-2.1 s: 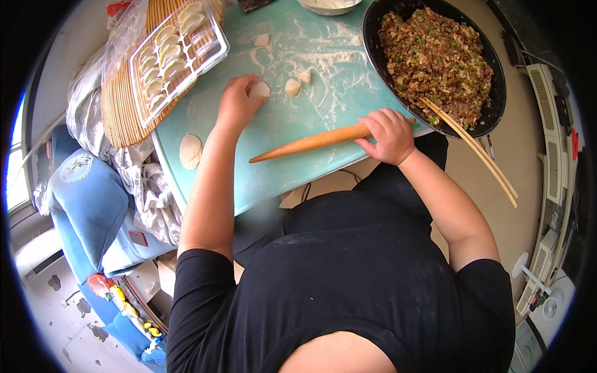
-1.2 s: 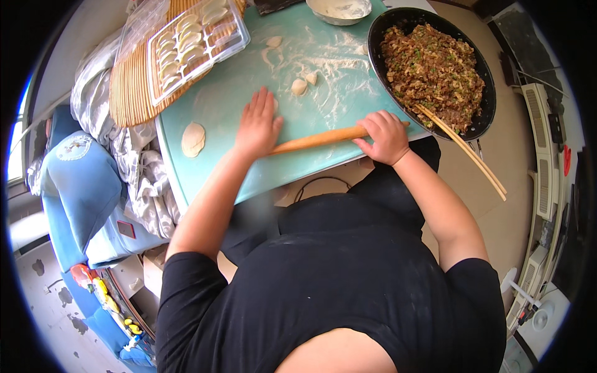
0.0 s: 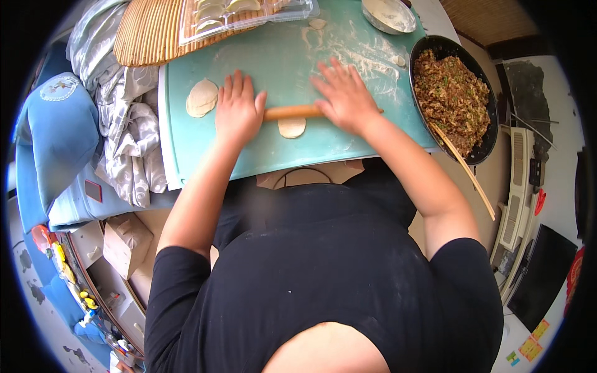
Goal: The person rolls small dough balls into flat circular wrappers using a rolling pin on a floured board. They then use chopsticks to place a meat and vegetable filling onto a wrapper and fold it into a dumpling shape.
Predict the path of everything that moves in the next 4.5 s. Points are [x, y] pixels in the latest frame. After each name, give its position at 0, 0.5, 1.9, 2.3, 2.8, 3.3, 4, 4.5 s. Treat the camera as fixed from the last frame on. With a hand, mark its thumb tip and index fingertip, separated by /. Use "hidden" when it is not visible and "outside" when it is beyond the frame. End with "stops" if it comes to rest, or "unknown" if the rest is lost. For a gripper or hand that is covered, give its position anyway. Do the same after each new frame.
wooden rolling pin: [298, 112] [302, 116] [351, 69] [343, 79] [332, 94] [306, 136] [303, 115] [306, 127]
left hand: [262, 95]/[246, 76] [267, 106]/[250, 86] [319, 136]/[315, 104] [343, 63]/[341, 41] [281, 132]/[263, 94] [272, 132]/[259, 105] [264, 96]/[245, 75] [265, 113]/[254, 89]
right hand: [317, 105]/[316, 76] [331, 111]/[325, 83] [381, 109]/[390, 100] unknown

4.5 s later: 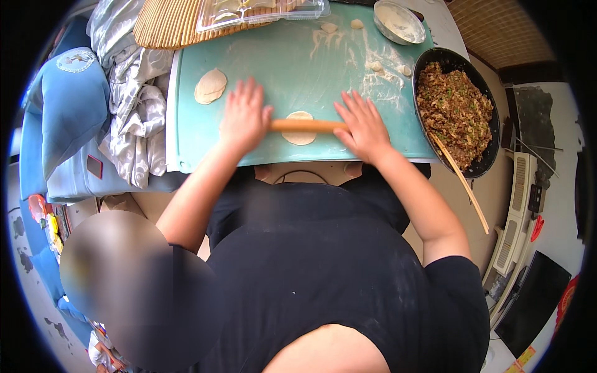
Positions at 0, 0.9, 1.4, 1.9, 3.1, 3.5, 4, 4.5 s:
wooden rolling pin: [306, 126] [333, 130] [339, 131] [339, 129] stops
piece of dough: [329, 27] [329, 27] [340, 53] [306, 90] hidden hidden [293, 92] [297, 125]
left hand: [268, 109]/[259, 84] [276, 68]/[275, 56] [331, 60]/[333, 52] [308, 99]/[300, 78] [321, 67]/[322, 47] [313, 73]/[317, 52] [290, 93]/[285, 84] [317, 105]/[318, 75]
right hand: [338, 128]/[340, 102] [368, 140]/[377, 129] [363, 144]/[377, 135] [366, 140]/[379, 131] [366, 141]/[379, 132] [366, 143]/[379, 133] [367, 139]/[379, 131] [366, 139]/[377, 129]

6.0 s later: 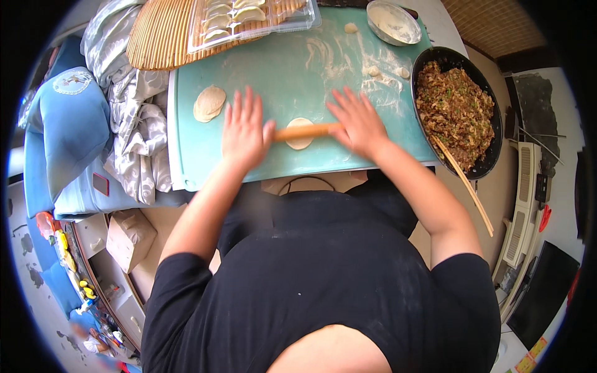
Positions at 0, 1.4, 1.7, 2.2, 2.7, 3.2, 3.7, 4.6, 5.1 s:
wooden rolling pin: [306, 131] [301, 131] [310, 148] [313, 153] [316, 146] [345, 109] [343, 145] [340, 147] [341, 149]
piece of dough: [299, 133] [299, 133] [299, 133] [311, 153] [298, 146] [209, 96] stops
left hand: [271, 124]/[255, 100] [256, 118]/[238, 98] [277, 158]/[262, 130] [302, 137]/[295, 115] [299, 141]/[292, 141] [226, 108]/[224, 93] [347, 50]/[350, 30] [331, 81]/[330, 60] [324, 82]/[323, 59]
right hand: [330, 127]/[329, 100] [326, 130]/[322, 102] [343, 153]/[339, 122] [350, 156]/[349, 131] [347, 148]/[346, 134] [375, 135]/[384, 128] [376, 149]/[388, 147] stops

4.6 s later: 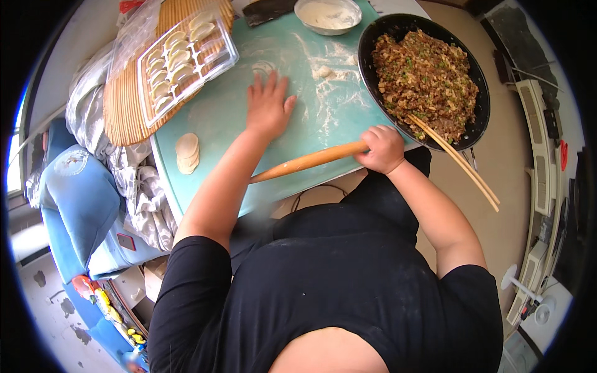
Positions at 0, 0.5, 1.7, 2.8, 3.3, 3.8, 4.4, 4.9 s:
wooden rolling pin: [319, 158] [320, 159] [296, 167] [285, 144] [283, 144] [290, 165] [284, 146] [288, 147]
left hand: [290, 95]/[283, 76] [285, 99]/[276, 77] [256, 172]/[246, 145] [252, 142]/[236, 124] [247, 139]/[227, 123] [251, 161]/[234, 143] [251, 148]/[234, 131] [260, 145]/[241, 129]
right hand: [358, 148]/[368, 142] [358, 151]/[367, 144] [327, 166]/[328, 150] [310, 132]/[304, 105] [304, 131]/[298, 103] [312, 163]/[302, 134] [311, 137]/[303, 109] [324, 137]/[315, 111]

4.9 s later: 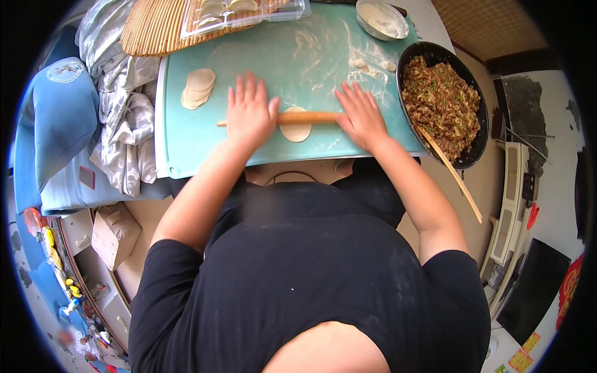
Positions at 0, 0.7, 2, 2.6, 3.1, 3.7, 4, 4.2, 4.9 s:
wooden rolling pin: [300, 117] [297, 127] [311, 149] [321, 142] [322, 142] [322, 138] [316, 139] stops
piece of dough: [389, 65] [389, 65] [389, 65] [389, 65] [353, 70] [303, 81] [293, 89] stops
left hand: [274, 106]/[260, 85] [268, 123]/[255, 101] [261, 68]/[261, 58] [329, 60]/[336, 52] [354, 79]/[366, 72] [299, 93]/[299, 78] [287, 101]/[295, 81] [286, 103]/[297, 85] [294, 89]/[298, 73]
right hand: [336, 120]/[336, 94] [337, 126]/[336, 102] [346, 147]/[357, 138] [348, 140]/[352, 140] [348, 139]/[353, 141] [347, 142]/[356, 136] stops

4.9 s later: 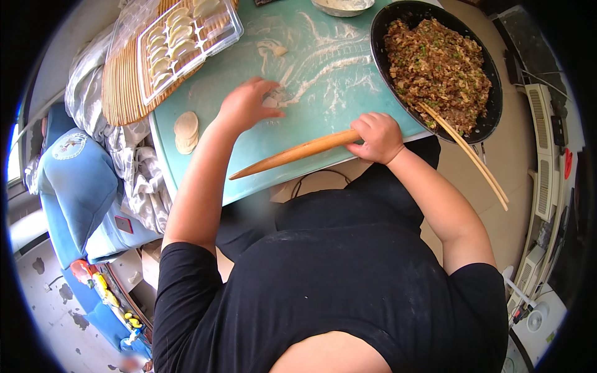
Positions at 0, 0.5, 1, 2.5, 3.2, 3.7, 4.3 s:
wooden rolling pin: [312, 146] [313, 151] [312, 144] [293, 144] [296, 150] [292, 145] [283, 132]
piece of dough: [271, 101] [273, 123] [277, 145] stops
left hand: [277, 103]/[276, 85] [281, 79]/[271, 54] [264, 80]/[257, 68] [257, 149]/[238, 130] [267, 154]/[250, 132] [256, 144]/[237, 127] [245, 122]/[224, 107]
right hand: [349, 143]/[358, 131] [352, 149]/[356, 133] [346, 133]/[350, 133] [320, 138]/[310, 110] [330, 146]/[317, 117] [316, 141]/[303, 114] [310, 125]/[302, 97]

